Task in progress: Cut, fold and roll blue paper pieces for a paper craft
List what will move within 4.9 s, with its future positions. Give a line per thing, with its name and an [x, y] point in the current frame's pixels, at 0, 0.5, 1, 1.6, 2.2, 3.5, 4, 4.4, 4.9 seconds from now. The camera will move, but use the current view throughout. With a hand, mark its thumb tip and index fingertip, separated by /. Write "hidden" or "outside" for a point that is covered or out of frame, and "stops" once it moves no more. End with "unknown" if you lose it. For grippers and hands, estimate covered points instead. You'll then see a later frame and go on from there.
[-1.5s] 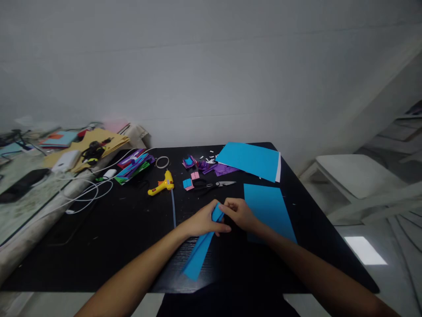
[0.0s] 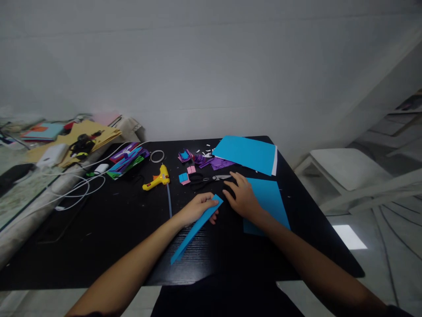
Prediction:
right hand: [225, 190]/[223, 183] [226, 191]/[225, 178] [227, 190]/[228, 179] [228, 190]/[230, 178] [229, 189]/[231, 176] [230, 187]/[225, 179] [218, 198]/[221, 204] stops

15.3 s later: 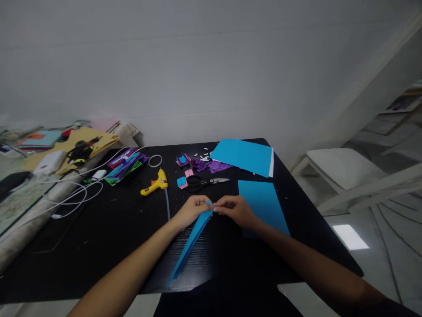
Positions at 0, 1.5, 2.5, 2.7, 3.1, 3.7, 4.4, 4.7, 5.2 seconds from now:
folded blue paper strip: [193, 237] [194, 239] [194, 237] [194, 236] [195, 238] [199, 239] [196, 240] [199, 241] [209, 204]
right hand: [213, 210]/[214, 208] [215, 207]/[213, 201] [213, 210]/[214, 206] [213, 208]/[214, 207] [213, 206]/[216, 209] [215, 205]/[218, 209] [215, 206]/[218, 212] [214, 206]/[218, 212] [231, 184]/[232, 191]

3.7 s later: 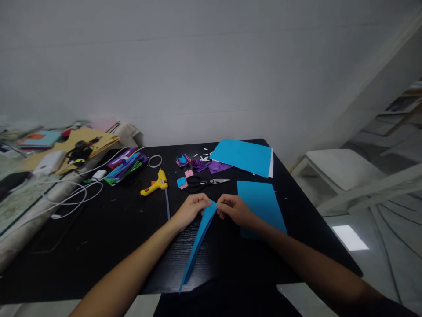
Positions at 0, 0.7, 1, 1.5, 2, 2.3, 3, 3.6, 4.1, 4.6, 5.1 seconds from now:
folded blue paper strip: [199, 240] [196, 240] [198, 241] [209, 205] [208, 186] [211, 203] [214, 256] [228, 239] [228, 238] [228, 239] [233, 241]
left hand: [214, 201]/[210, 209] [215, 201]/[210, 211] [217, 202]/[212, 212] [215, 204]/[209, 208] [189, 180]/[188, 188] [195, 188]/[190, 197] [213, 217]/[210, 222] [218, 207]/[212, 214] [218, 206]/[210, 214] [219, 207]/[210, 214] [219, 208]/[215, 203]
right hand: [215, 205]/[218, 209] [215, 207]/[218, 212] [214, 207]/[218, 212] [231, 185]/[232, 191] [228, 197]/[229, 201] [242, 241]/[208, 223] [215, 224]/[208, 232] [213, 201]/[217, 208] [214, 198]/[221, 206] [213, 200]/[220, 207] [214, 202]/[218, 206]

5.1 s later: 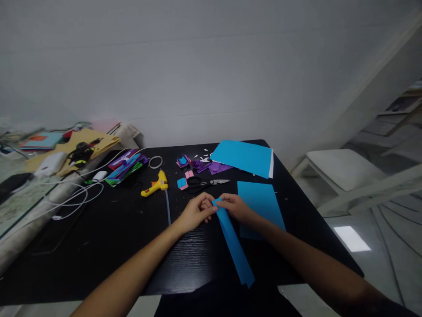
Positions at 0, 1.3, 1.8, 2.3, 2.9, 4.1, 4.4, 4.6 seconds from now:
folded blue paper strip: [233, 241] [240, 236] stops

